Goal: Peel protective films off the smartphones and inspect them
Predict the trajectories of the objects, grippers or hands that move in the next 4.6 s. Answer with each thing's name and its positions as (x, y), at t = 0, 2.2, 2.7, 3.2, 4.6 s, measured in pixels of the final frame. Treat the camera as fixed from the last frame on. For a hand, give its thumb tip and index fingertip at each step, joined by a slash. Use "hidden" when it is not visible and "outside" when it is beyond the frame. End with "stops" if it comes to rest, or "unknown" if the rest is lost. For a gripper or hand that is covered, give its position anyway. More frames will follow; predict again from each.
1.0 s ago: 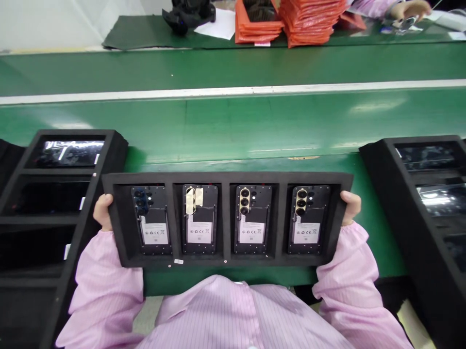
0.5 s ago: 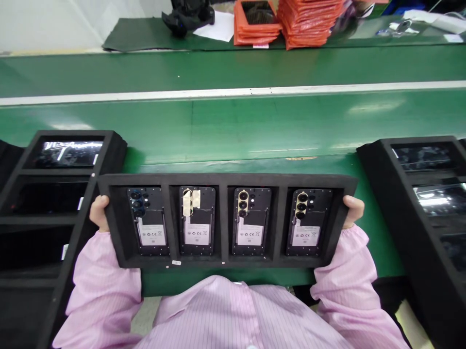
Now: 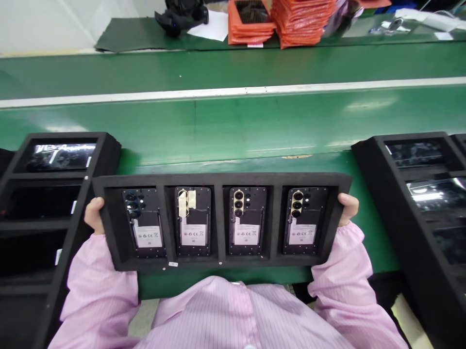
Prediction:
smartphone with blue camera rings: (144, 223) (150, 221) (150, 220) stops
smartphone with gold camera rings: (304, 221) (300, 218) (298, 217) stops
left hand: (98, 196)/(109, 191) (112, 195)/(117, 198) unknown
right hand: (336, 194)/(319, 180) (326, 186)/(316, 183) (321, 184)/(313, 183) (316, 181)/(310, 182) (314, 181)/(309, 183)

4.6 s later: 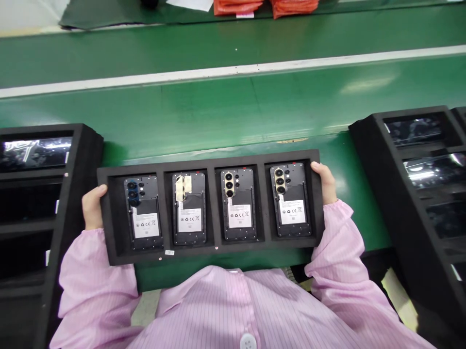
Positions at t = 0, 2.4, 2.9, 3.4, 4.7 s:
black foam tray with four slots: (213, 207) (210, 216) (212, 213) (225, 206) (231, 207)
smartphone with blue camera rings: (144, 212) (154, 212) (160, 211) (167, 209) (172, 211)
smartphone with yellow tape over camera: (189, 208) (192, 213) (195, 213) (206, 205) (213, 206)
smartphone with gold camera rings: (239, 205) (239, 212) (240, 211) (252, 201) (252, 206)
smartphone with gold camera rings: (291, 201) (298, 211) (297, 209) (298, 195) (275, 180)
right hand: (311, 163)/(305, 167) (333, 177)/(326, 172) (326, 171)/(325, 174) (330, 163)/(323, 162) (284, 189)/(282, 177)

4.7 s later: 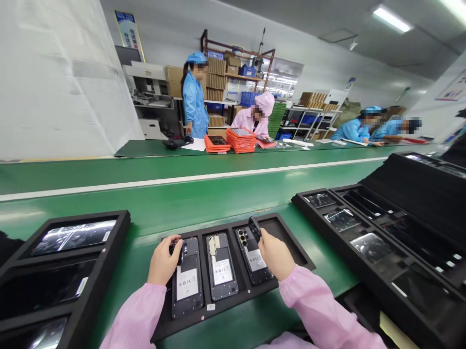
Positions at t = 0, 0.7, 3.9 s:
smartphone with gold camera rings: (252, 256) (252, 256) (237, 244)
smartphone with gold camera rings: (257, 234) (252, 244) (245, 237)
right hand: (264, 238)/(260, 231) (246, 248)/(246, 241) (234, 244)/(243, 219)

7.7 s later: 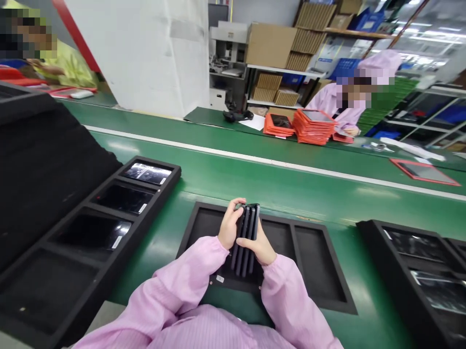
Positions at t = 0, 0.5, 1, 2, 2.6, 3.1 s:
smartphone with blue camera rings: (237, 239) (243, 250) (249, 276) (235, 255) (236, 262) (236, 263)
smartphone with yellow tape over camera: (242, 240) (253, 251) (258, 280) (240, 256) (241, 263) (242, 263)
smartphone with gold camera rings: (248, 241) (262, 252) (268, 284) (246, 254) stops
smartphone with gold camera rings: (253, 241) (268, 251) (275, 286) (252, 255) stops
left hand: (241, 209)/(244, 203) (236, 291)/(257, 252) (261, 312)/(289, 291) (255, 295)/(239, 216) (254, 285)/(249, 229) (254, 297)/(248, 228)
right hand: (237, 239)/(246, 210) (251, 238)/(247, 243) (262, 235)/(245, 259) (233, 268)/(241, 228) (231, 272)/(238, 233) (231, 273)/(239, 232)

